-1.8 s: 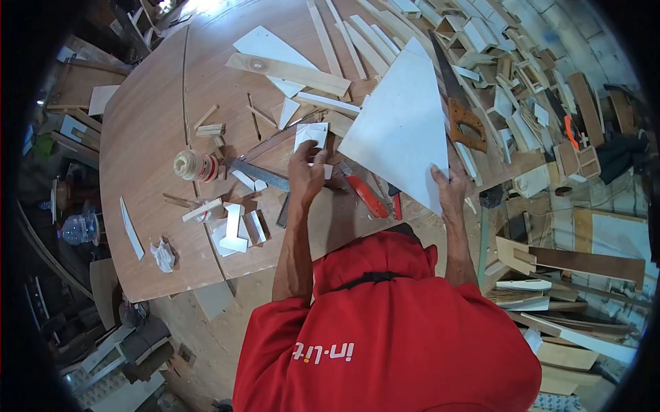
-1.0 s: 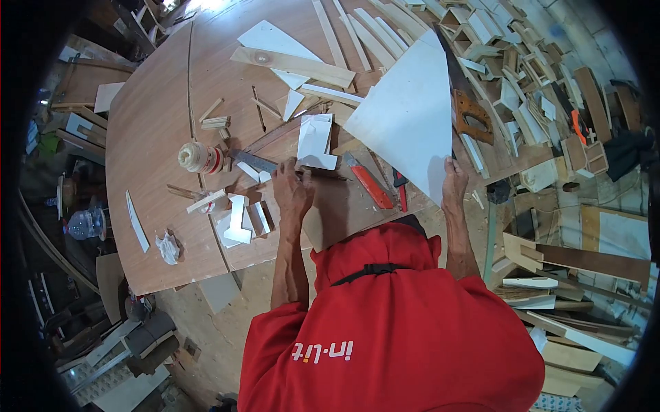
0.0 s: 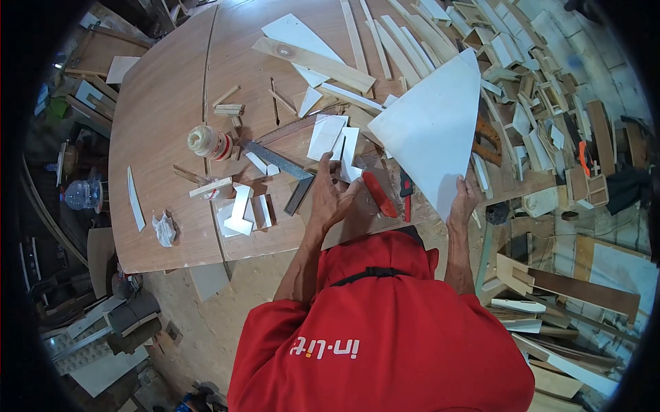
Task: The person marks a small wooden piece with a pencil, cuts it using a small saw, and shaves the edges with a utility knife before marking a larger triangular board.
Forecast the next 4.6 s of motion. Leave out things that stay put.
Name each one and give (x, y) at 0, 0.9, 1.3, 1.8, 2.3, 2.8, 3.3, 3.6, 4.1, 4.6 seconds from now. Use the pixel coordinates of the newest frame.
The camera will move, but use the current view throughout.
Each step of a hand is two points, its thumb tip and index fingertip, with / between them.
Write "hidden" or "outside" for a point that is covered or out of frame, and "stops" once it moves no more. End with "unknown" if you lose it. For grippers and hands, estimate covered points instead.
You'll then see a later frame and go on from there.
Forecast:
large white triangular board: (433, 132) (404, 146) (407, 147) (403, 147) (404, 150) (399, 151) (398, 148) stops
small notched wooden piece with white face: (350, 156) (351, 165) (353, 169) (348, 174) (351, 174) (340, 175) stops
left hand: (357, 183)/(330, 151) (337, 181)/(347, 166) (337, 184)/(346, 168) (333, 189)/(344, 172) (335, 186)/(346, 170) (348, 189)/(347, 170) (348, 188)/(350, 172) (344, 189)/(347, 171) (347, 184)/(350, 166) (350, 178)/(347, 166)
right hand: (462, 176)/(453, 176) (453, 178)/(449, 175) (455, 179)/(452, 175) (452, 178)/(449, 174) (453, 181)/(450, 175) (448, 181)/(444, 175) (444, 179)/(440, 173) (442, 178)/(437, 176) (441, 177)/(436, 175) (438, 178)/(437, 168)

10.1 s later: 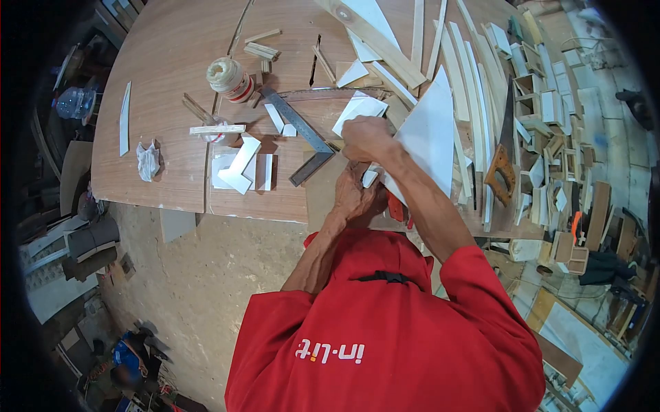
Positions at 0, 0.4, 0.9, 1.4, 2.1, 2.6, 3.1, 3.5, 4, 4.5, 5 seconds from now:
large white triangular board: (423, 144) (425, 139) (420, 155) (422, 153) (424, 157) (424, 157) (425, 158) (423, 155) (422, 153) (422, 154) (426, 159)
small notched wooden piece with white face: (371, 174) (370, 175) (373, 165) (372, 165) (373, 165) (373, 165) (373, 165) (370, 163) (360, 165) (353, 161) (353, 156)
dark pencil: (335, 145) (330, 123) (422, 123) (433, 143) (429, 145) (428, 146) (429, 145) (461, 214) (448, 233) stops
left hand: (377, 175)/(374, 161) (378, 176)/(374, 162) (378, 173)/(372, 152) (377, 172)/(372, 153) (378, 172)/(374, 153) (379, 172)/(373, 153) (378, 173)/(373, 153) (376, 171)/(373, 152) (374, 165)/(373, 153) (371, 161)/(375, 167) (372, 156)/(376, 162)
right hand: (357, 145)/(355, 140) (335, 133)/(341, 127) (438, 127)/(431, 120) (429, 132)/(419, 129) (410, 143)/(403, 140) (411, 143)/(403, 141) (412, 144)/(404, 142) (460, 196)/(460, 195) (446, 219)/(447, 224) (444, 217)/(446, 224) (443, 217)/(445, 229)

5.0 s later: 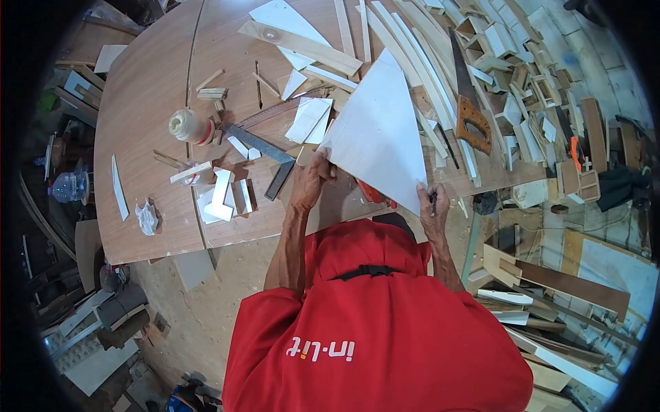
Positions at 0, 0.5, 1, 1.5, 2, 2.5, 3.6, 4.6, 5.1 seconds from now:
large white triangular board: (378, 134) (374, 135) (374, 133) (380, 146) (384, 142) (378, 141) (380, 145) (386, 142) (391, 140)
small notched wooden piece with white face: (306, 156) (324, 177) (358, 194) (373, 208) (383, 211) (380, 210) (385, 214) (369, 214) (384, 200)
left hand: (322, 149)/(330, 154) (342, 173)/(339, 171) (383, 197)/(379, 184) (396, 207)/(389, 199) (404, 208)/(390, 216) (401, 206)/(393, 212) (403, 208)/(397, 208) (377, 222)/(371, 210) (387, 207)/(386, 202)

